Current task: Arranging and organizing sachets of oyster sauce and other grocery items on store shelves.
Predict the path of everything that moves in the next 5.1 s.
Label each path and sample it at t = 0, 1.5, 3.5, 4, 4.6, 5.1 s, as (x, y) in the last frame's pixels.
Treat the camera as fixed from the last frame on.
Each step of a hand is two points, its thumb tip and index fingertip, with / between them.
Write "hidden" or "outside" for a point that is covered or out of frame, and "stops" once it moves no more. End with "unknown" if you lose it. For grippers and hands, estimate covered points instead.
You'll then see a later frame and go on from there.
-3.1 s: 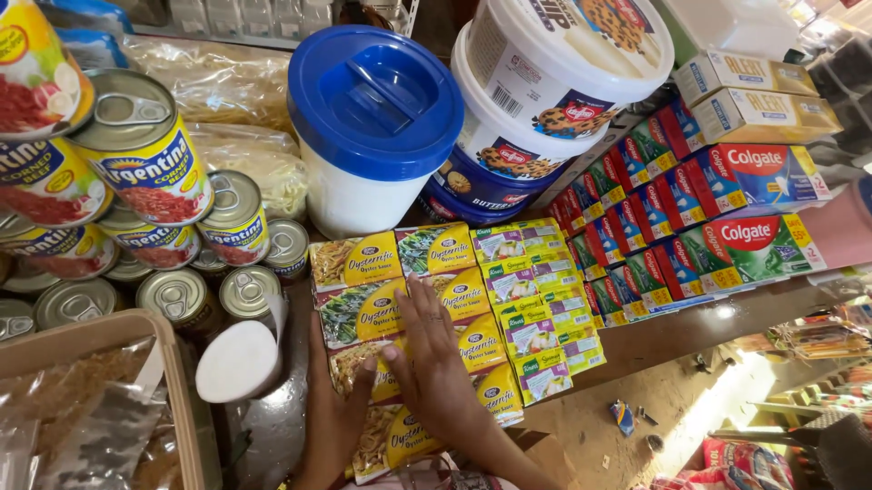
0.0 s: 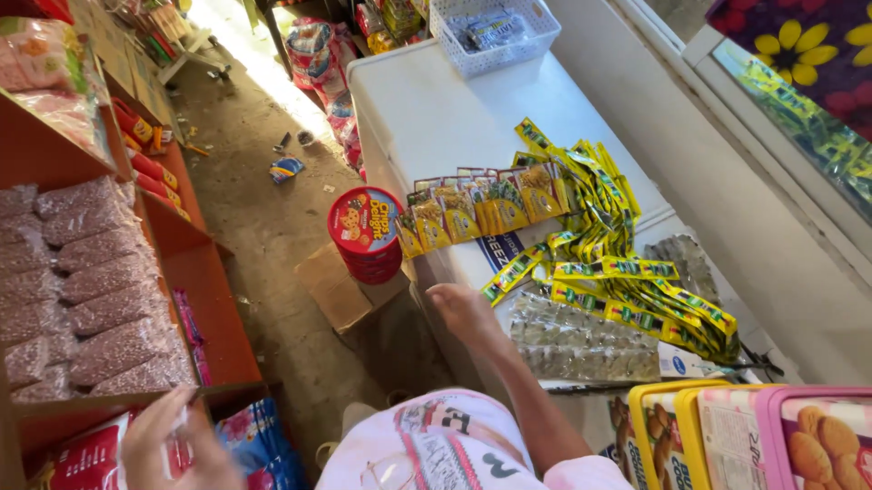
yellow oyster sauce sachet strip: (484, 208) (501, 216) hidden (587, 269) (373, 312) (207, 429)
right hand: (431, 301)/(426, 294) (604, 235)/(599, 231) unknown

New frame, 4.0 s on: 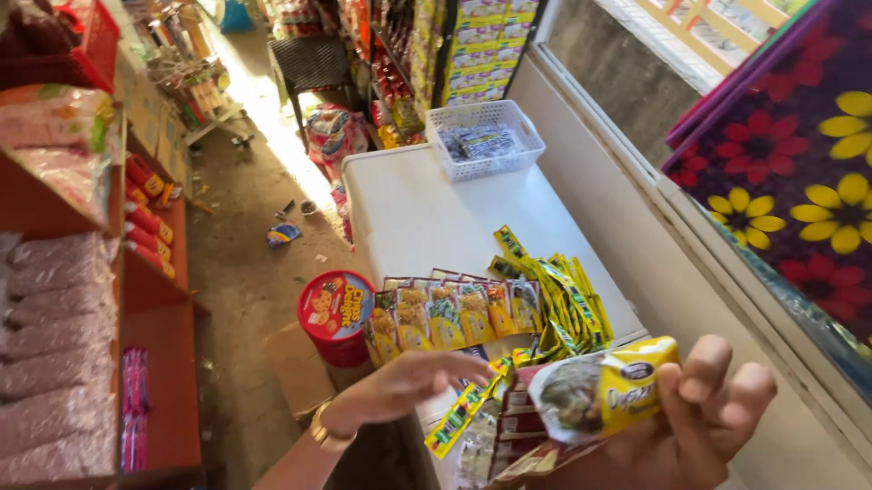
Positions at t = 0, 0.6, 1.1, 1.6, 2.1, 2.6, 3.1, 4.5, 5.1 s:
yellow oyster sauce sachet strip: (572, 415) (344, 415) outside outside outside outside outside outside outside
left hand: (451, 377)/(482, 368) (328, 398)/(329, 370) outside outside outside outside outside outside outside
right hand: (665, 377)/(715, 411) (390, 357)/(431, 348) (261, 451)/(277, 433) (116, 477)/(101, 419) outside outside outside outside outside

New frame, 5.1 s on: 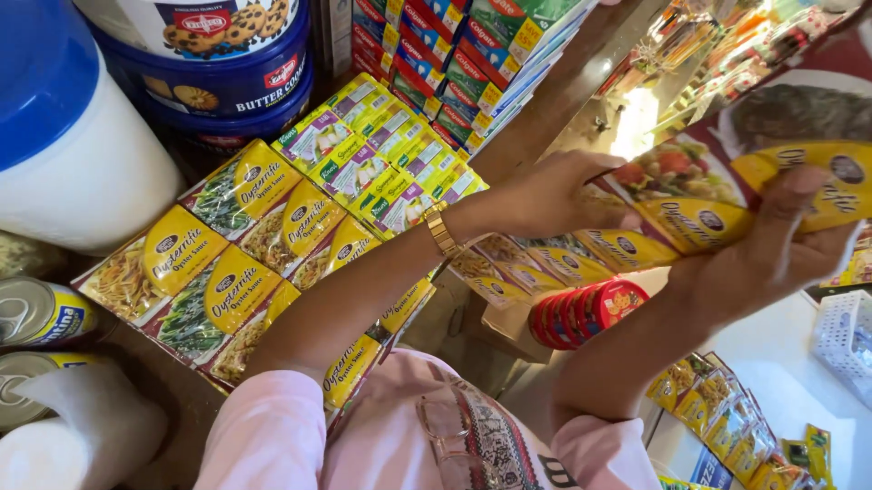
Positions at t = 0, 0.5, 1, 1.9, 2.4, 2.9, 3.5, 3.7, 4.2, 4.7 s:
yellow oyster sauce sachet strip: (668, 211) (691, 200) (659, 244) (663, 239) (669, 215) (716, 212) (690, 265) (635, 264) (593, 219) (495, 197)
left hand: (638, 223)/(636, 187) (670, 157)/(653, 163) (715, 205)/(705, 170) (691, 184)/(696, 112) (653, 232)/(669, 184) (662, 248)/(681, 209) (736, 263)/(764, 231) (727, 162)/(728, 147) (684, 19)/(703, 48) (449, 35)/(478, 51)
right hand: (814, 179)/(811, 156) (735, 192)/(789, 167) (698, 230)/(758, 197) (784, 217)/(794, 201) unknown

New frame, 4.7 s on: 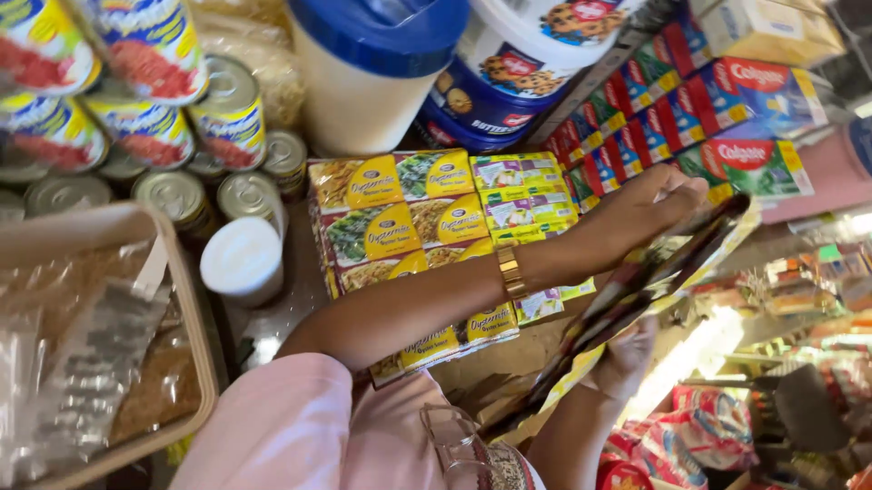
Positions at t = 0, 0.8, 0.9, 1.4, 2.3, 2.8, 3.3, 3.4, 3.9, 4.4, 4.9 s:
yellow oyster sauce sachet strip: (629, 310) (525, 217) (500, 221) (456, 246) (449, 251) (448, 252) (447, 254) (443, 250) (445, 260) stops
left hand: (704, 185)/(700, 206) (505, 313)/(474, 257) (483, 308)/(454, 256) (450, 297)/(441, 260) (455, 297)/(421, 235) (452, 295)/(419, 232) (461, 322)/(414, 228) (459, 322)/(412, 229) (470, 350)/(443, 253) (467, 361)/(440, 256) (470, 358)/(442, 257)
right hand: (626, 333)/(622, 308) (545, 213)/(547, 191) (511, 210)/(512, 189) (458, 226)/(469, 205) (443, 195)/(462, 157) (441, 194)/(463, 152) (407, 201)/(414, 162) (409, 198)/(416, 160) (415, 186)/(418, 154) (416, 195)/(425, 158) (423, 187)/(427, 157)

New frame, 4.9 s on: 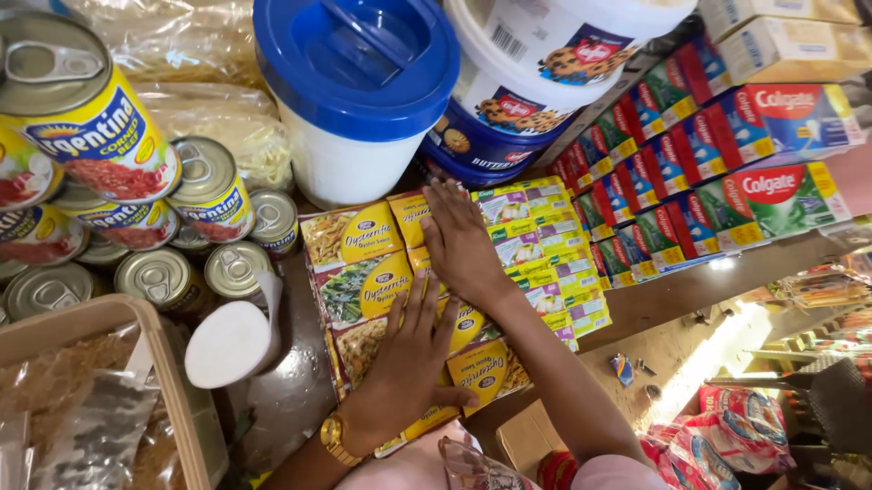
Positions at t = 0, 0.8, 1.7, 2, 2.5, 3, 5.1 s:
left hand: (484, 405)/(451, 297) (484, 405)/(453, 297) (483, 420)/(449, 300) (486, 416)/(444, 296) (477, 406)/(443, 296) (477, 407)/(452, 293) (701, 452)/(707, 439)
right hand: (427, 222)/(430, 188) (427, 219)/(436, 187) (424, 224)/(432, 191) (457, 291)/(458, 243) (469, 310)/(472, 275) (488, 318)/(485, 292) outside

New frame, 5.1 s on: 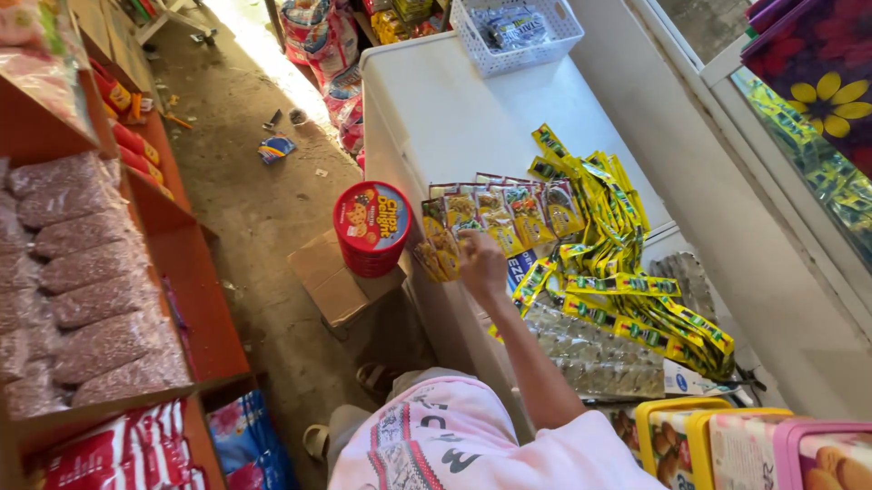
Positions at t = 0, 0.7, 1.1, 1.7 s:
yellow oyster sauce sachet strip: (499, 222) (491, 246) (491, 249) (505, 245)
left hand: (169, 456)/(163, 428) (472, 262)/(468, 250) (480, 276)/(461, 239) (526, 233)/(518, 226)
right hand: (465, 243)/(461, 235) (545, 230)/(564, 216) (542, 234)/(567, 218) (539, 255)/(557, 233)

